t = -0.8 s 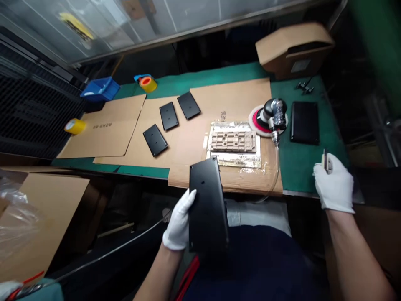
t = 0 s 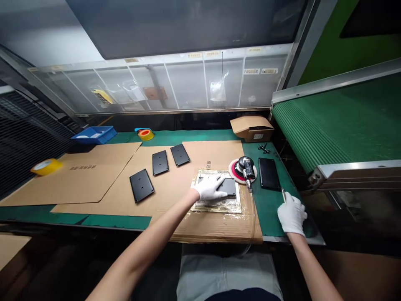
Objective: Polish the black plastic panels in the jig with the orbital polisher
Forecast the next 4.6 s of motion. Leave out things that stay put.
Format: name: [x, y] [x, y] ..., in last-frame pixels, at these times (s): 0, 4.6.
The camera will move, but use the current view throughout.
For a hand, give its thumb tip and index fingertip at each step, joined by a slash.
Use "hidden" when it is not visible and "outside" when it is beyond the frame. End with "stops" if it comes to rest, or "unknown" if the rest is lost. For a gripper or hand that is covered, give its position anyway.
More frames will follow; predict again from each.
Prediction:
orbital polisher with red pad: [243, 170] [215, 186]
left hand: [227, 193]/[227, 178] [213, 168]/[218, 167]
right hand: [286, 204]/[286, 195] [211, 185]/[213, 171]

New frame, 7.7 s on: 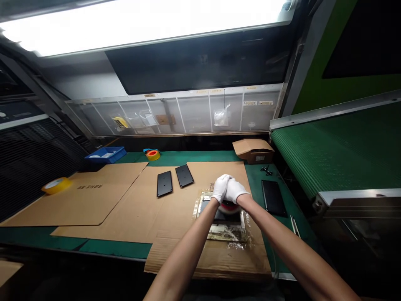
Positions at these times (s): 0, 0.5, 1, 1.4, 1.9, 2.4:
orbital polisher with red pad: hidden [208, 205] [209, 203] [207, 215] [215, 214] [233, 220]

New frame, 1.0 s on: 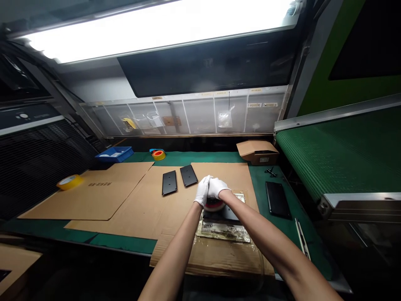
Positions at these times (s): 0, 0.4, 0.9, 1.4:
orbital polisher with red pad: [214, 201] [211, 213] [219, 212] [237, 219]
left hand: [212, 177]/[213, 181] [208, 181]/[208, 188] [219, 189]/[222, 191] [237, 180]/[242, 187]
right hand: [205, 191]/[208, 185] [204, 205]/[202, 191] [219, 202]/[219, 192] [231, 202]/[231, 190]

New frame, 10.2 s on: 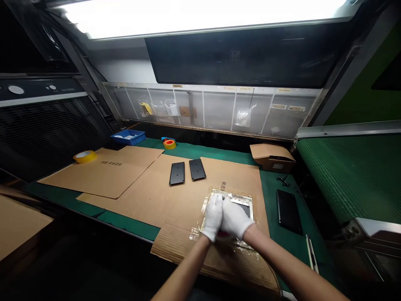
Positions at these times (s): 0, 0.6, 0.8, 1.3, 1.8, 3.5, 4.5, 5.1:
black plastic panel: hidden hidden hidden hidden hidden [169, 196] [224, 275] [246, 290]
orbital polisher with red pad: [226, 229] [247, 241] [246, 220] [261, 198] [270, 202] stops
cream-handled trimming knife: [311, 254] [311, 254] [311, 254] [311, 254] [311, 254] [311, 254] [323, 264] [284, 260]
left hand: [220, 195]/[225, 200] [245, 207]/[251, 216] [247, 193]/[251, 194] [230, 227]/[231, 219] [230, 231]/[231, 227] [189, 202]/[181, 191] [225, 258]/[226, 254] [211, 260]/[230, 256]
right hand: [218, 221]/[219, 206] [244, 228]/[244, 214] [243, 207]/[243, 199] [257, 193]/[261, 181] [228, 211]/[229, 192] unknown

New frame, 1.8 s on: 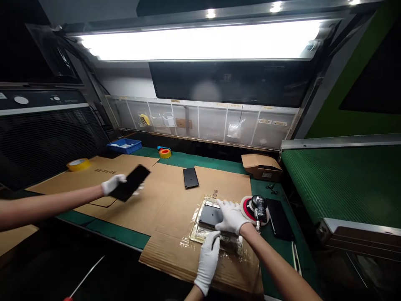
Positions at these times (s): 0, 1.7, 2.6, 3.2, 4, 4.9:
black plastic panel: hidden [161, 202] [207, 273] [228, 289] outside outside
cream-handled trimming knife: [296, 258] [296, 258] [307, 271] [263, 260] outside outside
left hand: [219, 238]/[221, 234] [180, 208]/[173, 198] [210, 258]/[212, 256] [197, 260]/[216, 259] outside outside

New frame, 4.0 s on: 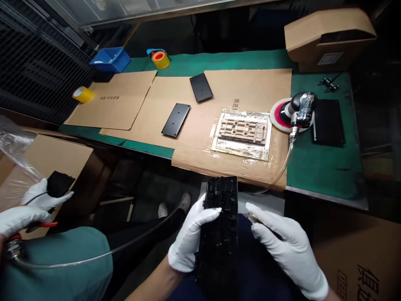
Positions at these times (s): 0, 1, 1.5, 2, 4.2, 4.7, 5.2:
black plastic panel: [219, 234] [220, 235] [218, 206] [237, 172] hidden [245, 129] [245, 129]
orbital polisher with red pad: [293, 113] [293, 113] [293, 113] [293, 113] [221, 128] [216, 138] [214, 124]
cream-handled trimming knife: [255, 220] [248, 225] [311, 167] [313, 159] stops
left hand: [226, 210]/[226, 199] [226, 213]/[225, 201] [202, 195]/[234, 188] [234, 161]/[232, 153] [230, 95]/[237, 98] [214, 100]/[223, 100] [217, 97]/[222, 97]
right hand: [252, 229]/[248, 207] [250, 234]/[241, 214] [307, 163]/[306, 156] [247, 198]/[234, 153] unknown

